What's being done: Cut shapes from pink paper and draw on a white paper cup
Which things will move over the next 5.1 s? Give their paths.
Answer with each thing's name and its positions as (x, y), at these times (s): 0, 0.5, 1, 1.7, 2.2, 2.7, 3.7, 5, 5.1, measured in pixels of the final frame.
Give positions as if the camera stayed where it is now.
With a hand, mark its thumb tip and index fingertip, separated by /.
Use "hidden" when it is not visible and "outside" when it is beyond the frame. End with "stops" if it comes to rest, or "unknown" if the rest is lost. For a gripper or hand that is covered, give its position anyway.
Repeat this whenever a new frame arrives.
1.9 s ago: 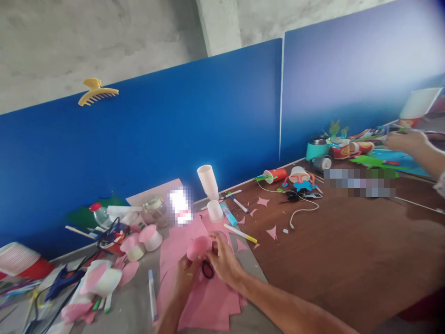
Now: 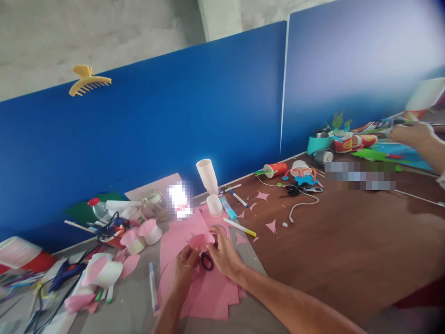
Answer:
pink paper circle: (201, 240) (200, 245) (201, 246) (201, 242) (200, 243) (190, 263) (198, 246) (188, 237) (188, 237)
right hand: (210, 245)/(206, 230) (209, 246)/(204, 236) (210, 246)/(204, 235) (210, 239)/(213, 247) (207, 241)/(207, 241) (212, 241)/(207, 237) (211, 243)/(203, 246) (217, 210)/(216, 200) (216, 208)/(216, 197)

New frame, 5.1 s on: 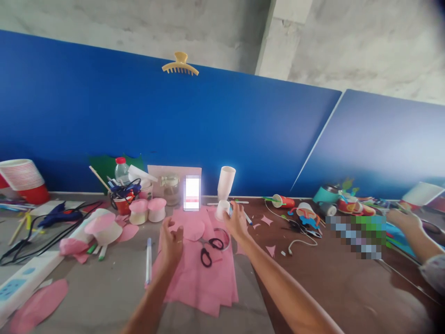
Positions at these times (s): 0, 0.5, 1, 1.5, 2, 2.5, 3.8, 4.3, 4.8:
short white paper cup: (222, 211) (221, 203) (203, 242) (201, 247) (203, 249) (205, 246) (226, 241) stops
white marker with yellow ends: (243, 239) (243, 239) (238, 232) (234, 226) (203, 238) (198, 236) (194, 233) (194, 233) (191, 230)
left hand: (180, 226)/(172, 218) (188, 227)/(182, 220) (206, 242)/(200, 224) (199, 235)/(198, 231) (200, 235)/(201, 232) (192, 227)/(189, 229) (198, 231)/(199, 239) (196, 231)/(198, 237) (194, 229)/(194, 236)
right hand: (226, 212)/(228, 202) (219, 199)/(222, 193) (229, 229)/(227, 224) (240, 235)/(233, 228) (203, 239)/(201, 246) (205, 243)/(202, 252) (204, 244)/(202, 250) (204, 243)/(197, 244) (204, 240)/(200, 251)

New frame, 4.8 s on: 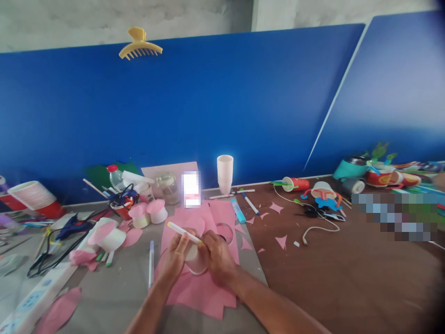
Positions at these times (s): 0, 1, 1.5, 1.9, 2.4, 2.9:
white marker with yellow ends: (185, 233) (192, 226) (185, 235) (188, 233) stops
left hand: (188, 232)/(192, 236) (178, 234)/(190, 230) (192, 236)/(194, 235) (192, 233)/(195, 237) unknown

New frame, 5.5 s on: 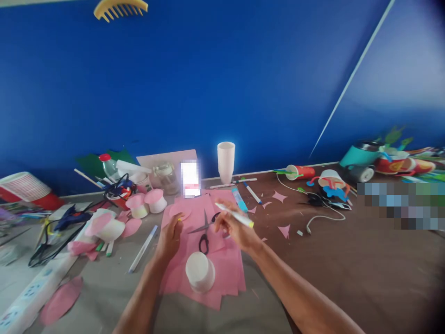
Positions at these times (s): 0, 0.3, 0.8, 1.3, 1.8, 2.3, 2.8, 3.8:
short white paper cup: (200, 272) (190, 274) (208, 244) (198, 235) (197, 237) stops
white marker with yellow ends: (235, 215) (209, 262) (222, 226) (233, 217) (223, 236) (224, 237) (224, 238) (223, 241)
left hand: (180, 220)/(185, 215) (187, 226)/(190, 230) (201, 249)/(211, 231) (198, 231)/(203, 219) (197, 236)/(203, 220) stops
right hand: (221, 208)/(212, 203) (191, 304)/(182, 250) (203, 233)/(207, 221) (231, 210)/(215, 205) (209, 231)/(209, 231) (212, 230)/(211, 233) (212, 232)/(210, 233) (212, 235)/(207, 229)

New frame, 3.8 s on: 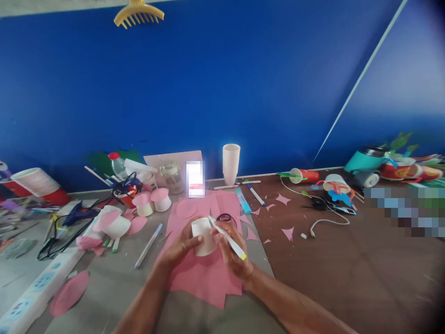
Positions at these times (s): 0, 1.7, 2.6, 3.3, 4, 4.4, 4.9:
white marker with yellow ends: (229, 240) (209, 262) (227, 241) (225, 240) (227, 240) (226, 239) (228, 236)
right hand: (218, 233)/(213, 227) (202, 264)/(188, 252) (217, 236)/(214, 233) (215, 235)/(212, 234) (216, 235)/(214, 235) (216, 234)/(214, 233) (218, 231)/(215, 231)

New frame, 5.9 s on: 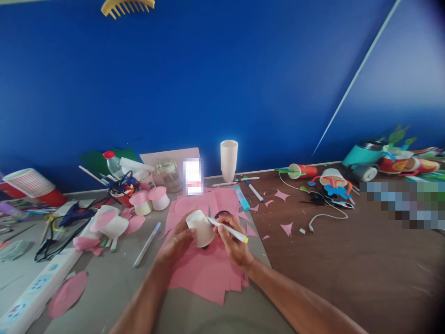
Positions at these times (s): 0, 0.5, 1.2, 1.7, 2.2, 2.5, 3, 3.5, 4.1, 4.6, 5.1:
white marker with yellow ends: (228, 230) (222, 241) (224, 237) (233, 223) (221, 227) (220, 228) (220, 247) (218, 246) (216, 245) (223, 240) (221, 242)
left hand: (196, 227)/(201, 212) (196, 227)/(200, 208) (195, 229)/(198, 211) (193, 229)/(200, 211) (197, 226)/(204, 211) (204, 228)/(208, 214) stops
right hand: (220, 224)/(216, 227) (212, 238)/(207, 235) (214, 232)/(211, 232) (225, 218)/(217, 213) (207, 233)/(209, 214) (207, 231)/(211, 212) (212, 244)/(202, 231) (210, 243)/(200, 232) (209, 242)/(198, 232) (215, 234)/(207, 228) (213, 238)/(204, 230)

